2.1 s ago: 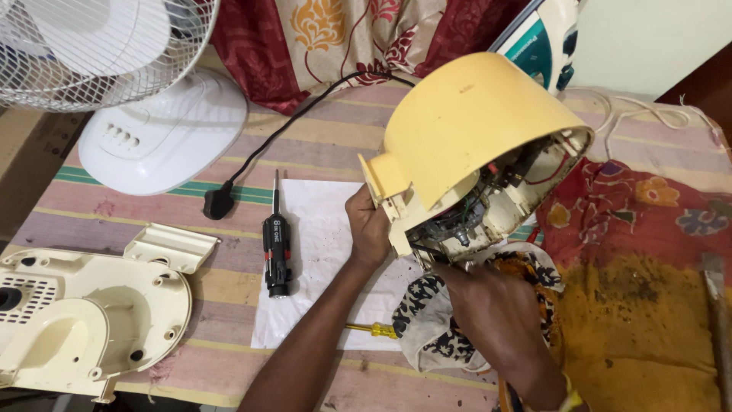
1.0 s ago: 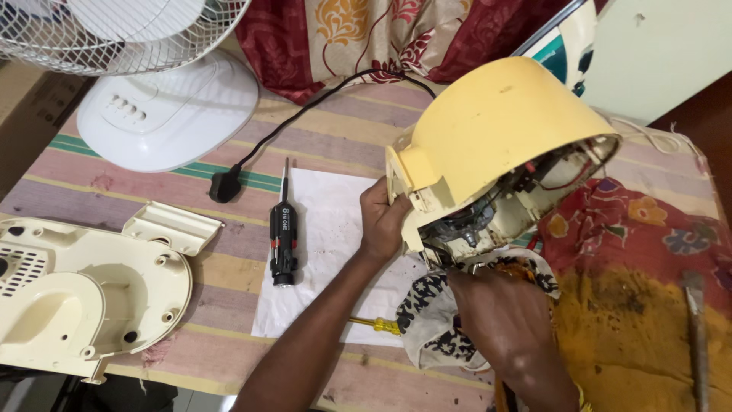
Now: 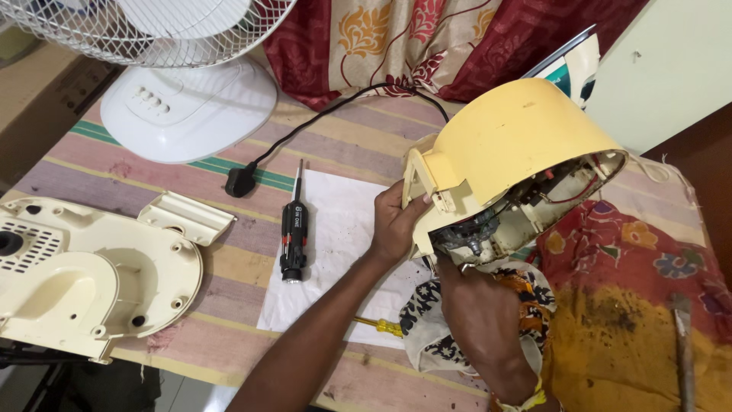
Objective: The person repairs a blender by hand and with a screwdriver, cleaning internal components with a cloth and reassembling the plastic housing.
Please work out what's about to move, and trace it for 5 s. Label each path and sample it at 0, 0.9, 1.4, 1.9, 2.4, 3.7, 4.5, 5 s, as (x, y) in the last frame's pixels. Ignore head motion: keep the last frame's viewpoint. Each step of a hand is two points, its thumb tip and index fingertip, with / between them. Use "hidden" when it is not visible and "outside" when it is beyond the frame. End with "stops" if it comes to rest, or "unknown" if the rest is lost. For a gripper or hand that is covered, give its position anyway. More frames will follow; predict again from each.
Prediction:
thin metal screwdriver: (437, 253) (441, 258) (439, 255) (455, 273) (453, 273) (453, 281) (455, 274) (453, 260)
left hand: (429, 195)/(436, 186) (431, 195)/(438, 187) (429, 195)/(437, 183) (430, 193)/(438, 184) (428, 194)/(437, 183) (422, 199)/(426, 195) stops
right hand: (454, 277)/(445, 261) (459, 277)/(445, 262) (463, 281)/(446, 253) (483, 304)/(462, 272) (480, 303)/(464, 274) (466, 307)/(460, 283) (469, 291)/(459, 277) (461, 269)/(457, 271)

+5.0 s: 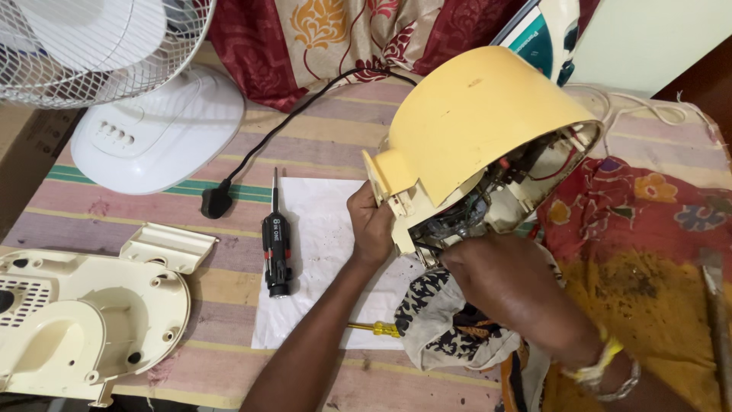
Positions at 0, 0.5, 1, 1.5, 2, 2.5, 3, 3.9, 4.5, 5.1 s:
thin metal screwdriver: (439, 255) (439, 255) (451, 269) (453, 280) (457, 279) (451, 278) (454, 277) (447, 280) (445, 284) (434, 270)
right hand: (448, 264)/(445, 266) (462, 266)/(448, 264) (475, 283)/(458, 266) (474, 300)/(464, 276) (477, 302)/(465, 278) (477, 305)/(459, 281) (475, 299)/(466, 274) (475, 313)/(455, 286) (472, 313)/(452, 286) (466, 300)/(443, 273)

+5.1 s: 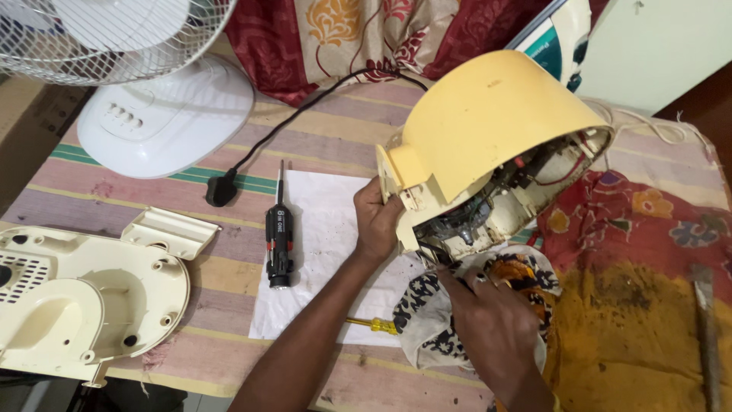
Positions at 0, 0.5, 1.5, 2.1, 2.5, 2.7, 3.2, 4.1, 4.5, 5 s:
yellow blender housing: (494, 153) (491, 153) (496, 151) (492, 154) (490, 153) (492, 154) (485, 156) (465, 158) (448, 158) (423, 159)
thin metal screwdriver: (436, 267) (447, 277) (444, 278) (443, 274) (444, 275) (446, 278) (444, 268) (447, 262) (476, 266) (466, 264)
left hand: (405, 191)/(413, 180) (405, 192)/(413, 180) (404, 189)/(412, 179) (403, 191)/(412, 182) (404, 190)/(412, 181) (405, 190)/(412, 181) (403, 191)/(410, 181) (395, 189)/(399, 195) (380, 195)/(372, 184) (388, 190)/(376, 193)
right hand: (465, 297)/(444, 270) (467, 300)/(462, 279) (461, 301)/(454, 282) (463, 301)/(451, 280) (474, 306)/(454, 282) (478, 313)/(453, 281) (464, 281)/(449, 265) (469, 279)/(447, 262) (492, 292)/(487, 269) (480, 290)/(476, 270)

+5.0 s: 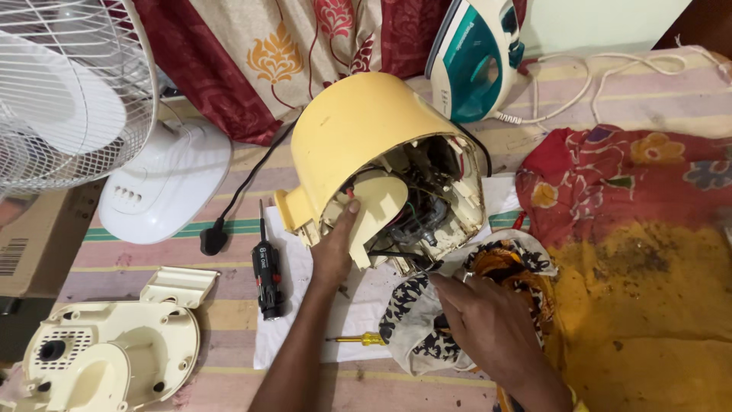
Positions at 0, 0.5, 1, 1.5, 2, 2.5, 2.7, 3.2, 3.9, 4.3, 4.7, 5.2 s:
yellow blender housing: (387, 169) (338, 188) (343, 183) (343, 186) (345, 187) (350, 186) (346, 186) (332, 195) (329, 198) (337, 190) (342, 189) (346, 185)
thin metal screwdriver: (426, 272) (431, 285) (420, 288) (406, 283) (429, 286) (422, 283) (421, 282) (423, 271) (420, 273) (433, 279) (428, 283) (429, 287)
left hand: (354, 209)/(352, 211) (329, 217)/(308, 204) (335, 217)/(317, 203) (333, 216)/(312, 202) (333, 217)/(316, 203) (335, 218)/(312, 208) (333, 217)/(314, 208) (325, 219)/(310, 208) (323, 220)/(325, 215) (325, 217)/(323, 210) (327, 214)/(330, 208) (333, 213)/(316, 198)
right hand: (442, 296)/(438, 276) (445, 302)/(439, 284) (435, 311)/(426, 287) (432, 324)/(415, 287) (441, 303)/(436, 286) (445, 323)/(427, 284) (444, 316)/(427, 283) (434, 291)/(425, 273) (434, 296)/(426, 276) (454, 307)/(443, 283) (445, 311)/(434, 286) (450, 309)/(435, 287)

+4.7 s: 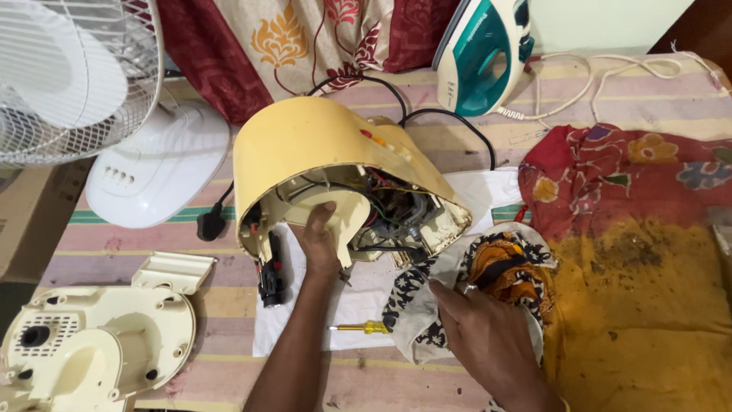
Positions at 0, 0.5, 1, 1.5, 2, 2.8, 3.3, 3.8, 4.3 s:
yellow blender housing: (343, 181) (348, 178) (384, 158) (386, 162) (388, 159) (406, 150) (399, 157) (358, 171) (360, 170)
thin metal screwdriver: (428, 278) (430, 282) (444, 267) (436, 266) (434, 262) (430, 266) (424, 261) (443, 273) (447, 267)
left hand: (328, 206)/(330, 199) (334, 205)/(317, 189) (356, 200)/(358, 197) (356, 196)/(353, 189) (356, 196)/(356, 191) (350, 199)/(336, 190) (355, 201)/(346, 190) (343, 209)/(338, 199) (347, 208)/(337, 195)
right hand: (444, 306)/(434, 281) (450, 304)/(435, 282) (460, 298)/(454, 275) (456, 292)/(447, 279) (456, 297)/(441, 271) (453, 310)/(438, 266) (448, 285)/(428, 258) (460, 299)/(454, 281) (472, 299)/(461, 281)

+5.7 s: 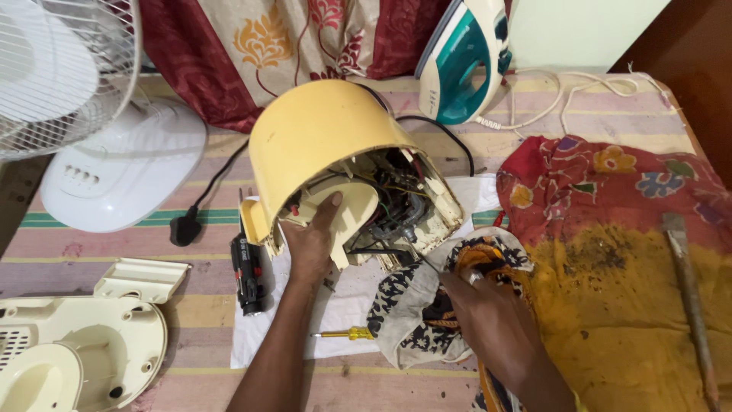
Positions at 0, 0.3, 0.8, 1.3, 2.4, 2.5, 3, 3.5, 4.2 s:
yellow blender housing: (347, 172) (349, 172) (347, 170) (367, 167) (411, 155) (405, 155) (371, 161) (374, 156) (374, 155)
thin metal screwdriver: (432, 267) (438, 270) (452, 264) (449, 262) (438, 277) (453, 276) (440, 269) (406, 276) (410, 275)
left hand: (338, 198)/(318, 185) (341, 197)/(326, 183) (337, 197)/(318, 181) (342, 202)/(341, 195) (348, 198)/(359, 182) (348, 193)/(352, 185) (321, 197)/(329, 207) (320, 200)/(325, 215) (322, 202)/(324, 212)
right hand: (461, 300)/(444, 272) (459, 300)/(451, 277) (467, 297)/(453, 261) (469, 300)/(450, 265) (459, 309)/(434, 277) (462, 293)/(448, 269) (454, 284)/(446, 260) (419, 299)/(407, 280) (429, 297)/(418, 280)

